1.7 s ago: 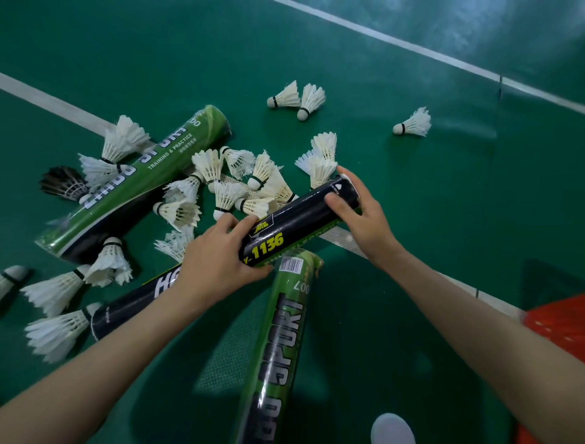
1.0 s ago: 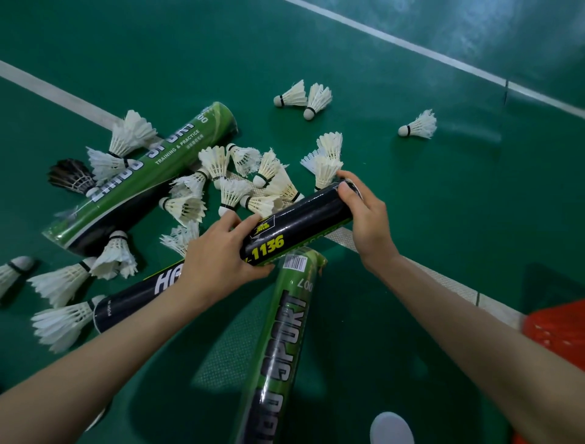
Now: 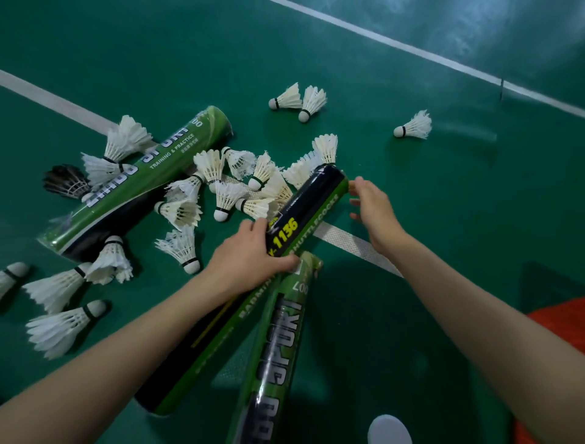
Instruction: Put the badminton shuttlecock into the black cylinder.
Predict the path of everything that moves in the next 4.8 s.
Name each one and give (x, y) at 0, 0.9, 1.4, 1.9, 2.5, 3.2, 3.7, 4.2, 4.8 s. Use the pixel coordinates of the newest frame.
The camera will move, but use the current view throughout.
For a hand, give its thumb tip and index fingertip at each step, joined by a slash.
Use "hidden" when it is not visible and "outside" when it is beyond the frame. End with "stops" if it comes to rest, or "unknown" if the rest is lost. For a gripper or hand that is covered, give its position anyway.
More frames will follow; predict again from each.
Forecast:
black Hangyu shuttlecock tube: (249, 284) (247, 251) (243, 258) (222, 260) (217, 265) (218, 258) (213, 257) (212, 253) (259, 261)
white plastic tube lid: hidden (344, 177) (355, 182) hidden hidden (358, 209) (354, 211) (358, 188) (362, 162)
left hand: (305, 256)/(272, 224) (277, 259)/(260, 213) (276, 268)/(263, 215) (271, 268)/(260, 212) (265, 274)/(258, 220) (258, 274)/(257, 221) (247, 277)/(250, 220) (245, 273)/(251, 219) (308, 253)/(285, 199)
right hand: (356, 178)/(342, 187) (340, 163)/(346, 170) (348, 164)/(333, 158) (330, 163)/(310, 170) (336, 193)/(326, 198) (344, 184)/(318, 209) (336, 198)/(312, 211) (331, 196)/(312, 207) (368, 147)/(353, 156)

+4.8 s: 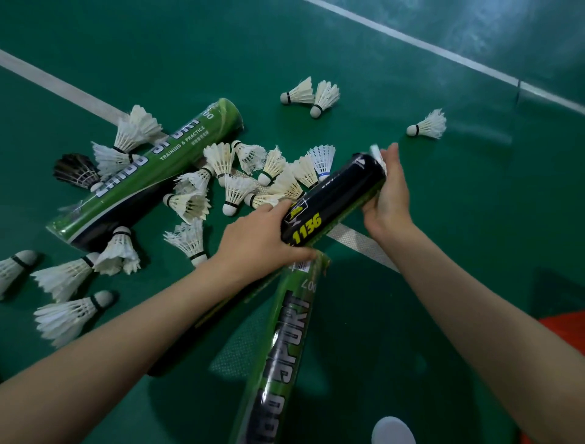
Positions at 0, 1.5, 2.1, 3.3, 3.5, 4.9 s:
black Hangyu shuttlecock tube: (270, 256) (229, 269) (226, 268) (226, 273) (226, 273) (230, 276)
white plastic tube lid: (378, 159) hidden (340, 256) (340, 256) (340, 256) (353, 231)
left hand: (321, 250)/(298, 195) (305, 238)/(297, 189) (296, 245)/(297, 198) (300, 259)/(301, 206) (299, 259)/(299, 206) (296, 262)/(291, 207)
right hand: (385, 145)/(369, 153) (333, 216)/(336, 217) (320, 222)/(329, 199) (309, 238)/(313, 195) (311, 235)/(310, 192) (340, 229)/(345, 214)

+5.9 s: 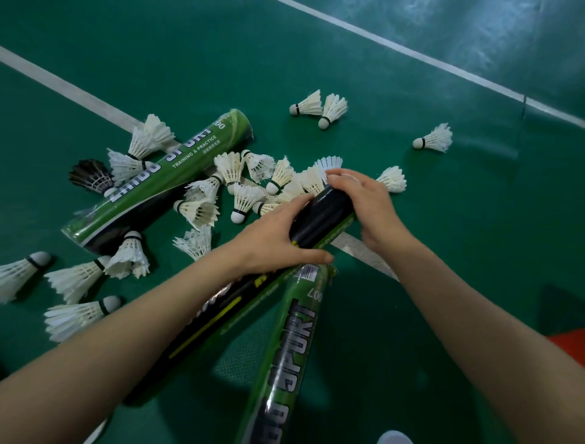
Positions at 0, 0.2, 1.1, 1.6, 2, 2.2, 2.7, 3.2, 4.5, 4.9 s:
black Hangyu shuttlecock tube: (247, 284) (281, 244) (312, 201) (292, 193) (285, 202) (294, 204) (299, 217) (296, 228) (284, 227) (297, 241)
white plastic tube lid: hidden (120, 355) (120, 355) (120, 355) (120, 355) (120, 355) (120, 355) (125, 325) hidden hidden
white feather shuttlecock: hidden hidden (240, 225) (218, 204) (146, 206) (137, 213) (184, 309) stops
left hand: (336, 259)/(319, 196) (276, 284)/(280, 214) (219, 172)/(237, 174) (203, 206)/(211, 199) (139, 178)/(154, 217) (100, 181)/(142, 227) (173, 279)/(164, 259) (142, 316)/(152, 295) (185, 202)/(202, 208) (201, 212)/(207, 237)
right hand: (330, 179)/(326, 176) (375, 183)/(375, 189) (301, 231)/(295, 182) (287, 224)/(284, 172) (279, 233)/(273, 181) (287, 233)/(282, 183) (291, 247)/(283, 198) (287, 258)/(275, 210) (241, 266)/(234, 214) (246, 281)/(236, 225)

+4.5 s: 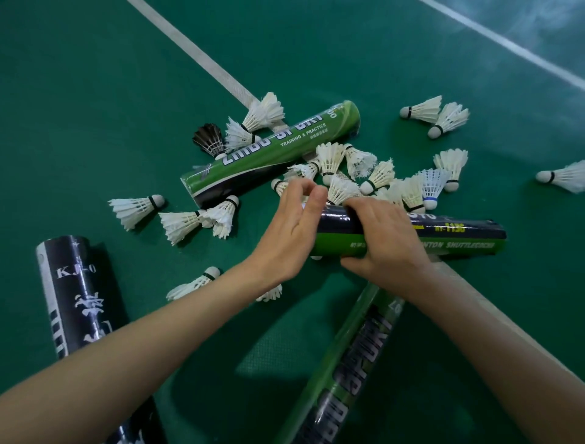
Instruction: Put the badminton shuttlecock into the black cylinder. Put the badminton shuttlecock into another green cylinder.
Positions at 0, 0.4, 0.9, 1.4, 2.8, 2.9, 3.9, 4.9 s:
black Hangyu shuttlecock tube: (407, 234) (415, 252) (425, 259) (414, 253) (480, 321) (470, 335) (441, 325) (441, 325)
green tube with barcode: (340, 366) (340, 366) (340, 366) (340, 366) (387, 343) (388, 345) (382, 329) (382, 329)
green Training & Practice tube: (271, 153) (271, 153) (271, 153) (271, 153) (271, 153) (271, 153) (270, 151) (381, 141)
left hand: (322, 185)/(323, 193) (331, 199)/(322, 223) (330, 202)/(344, 232) (313, 204)/(337, 235) (434, 301)/(408, 252) (430, 307)/(404, 261) (265, 181)/(257, 142) (398, 158)/(380, 180)
right hand: (336, 258)/(342, 206) (336, 274)/(339, 217) (340, 281)/(335, 224) (345, 284)/(342, 233) (452, 292)/(466, 274) (448, 301)/(452, 274) (352, 234)/(352, 223) (399, 182)/(382, 187)

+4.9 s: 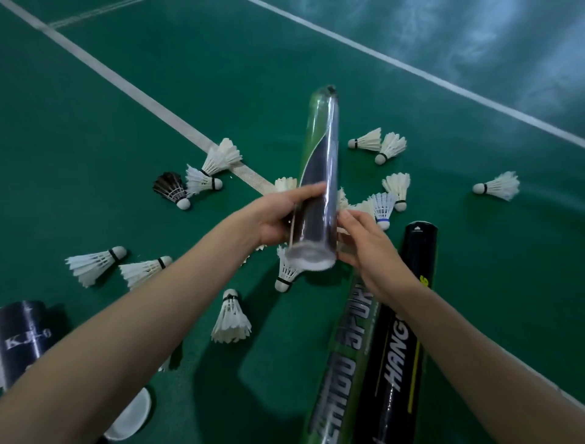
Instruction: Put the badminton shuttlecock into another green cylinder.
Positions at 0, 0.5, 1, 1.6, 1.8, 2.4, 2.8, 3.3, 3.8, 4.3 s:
green Training & Practice tube: (317, 179) (316, 248) (307, 236) (167, 338) (162, 340) (148, 316) (166, 309) (111, 335) (121, 331) (123, 327)
white feather shuttlecock: hidden hidden hidden (322, 239) (324, 238) (331, 227) hidden hidden hidden hidden
white feather shuttlecock: (288, 271) (288, 271) (288, 271) (288, 271) (288, 271) (288, 271) (288, 271) (289, 267) (288, 235) hidden
left hand: (333, 192)/(326, 211) (282, 304)/(279, 258) (283, 297)/(285, 239) (251, 288)/(229, 238) (246, 303)/(229, 248) (245, 303)/(243, 239) (251, 301)/(249, 237) (210, 310)/(203, 250) (222, 309)/(218, 245) (222, 306)/(216, 241)
right hand: (339, 213)/(327, 219) (362, 206)/(367, 212) (346, 168)/(382, 172) (313, 240)/(316, 232) (321, 246)/(329, 226) (337, 222)/(343, 209) (306, 232)/(285, 232) (287, 264)/(298, 242) (289, 232)/(288, 210) (269, 229)/(268, 210)

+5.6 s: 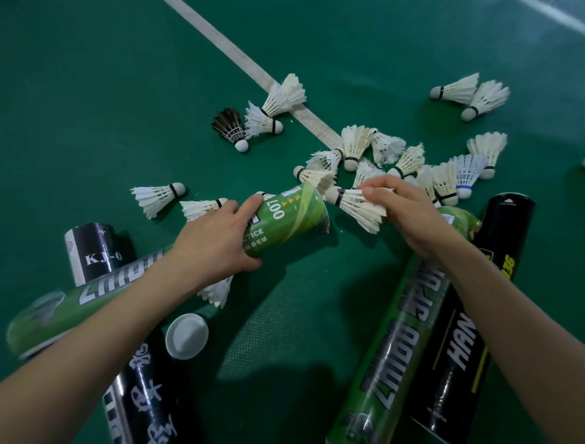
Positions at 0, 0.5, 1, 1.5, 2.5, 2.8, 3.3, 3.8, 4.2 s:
green Training & Practice tube: (172, 267) (188, 271) (157, 270) (198, 272) (240, 267) (234, 269) (245, 267) (234, 269) (219, 283)
white feather shuttlecock: (314, 179) (314, 179) (312, 181) (367, 178) hidden hidden hidden hidden hidden
white feather shuttlecock: (422, 190) (422, 190) (422, 190) (421, 188) (418, 185) (404, 180) (386, 170) hidden hidden
white feather shuttlecock: (367, 174) (367, 174) (367, 174) (367, 174) (367, 174) (367, 174) (367, 181) (367, 188) (366, 194)
left hand: (264, 258)/(264, 189) (285, 263)/(287, 193) (254, 242)/(242, 182) (294, 257)/(292, 188) (336, 256)/(328, 190) (333, 259)/(323, 195) (336, 252)/(325, 187) (319, 248)/(303, 194) (306, 252)/(286, 198)
right hand: (358, 195)/(353, 196) (347, 164)/(313, 164) (315, 175)/(318, 172) (364, 170)/(373, 147) (432, 198)/(416, 171) (411, 183)/(412, 181) (387, 168)/(381, 178) (378, 155)/(356, 161) (368, 189)/(375, 172)

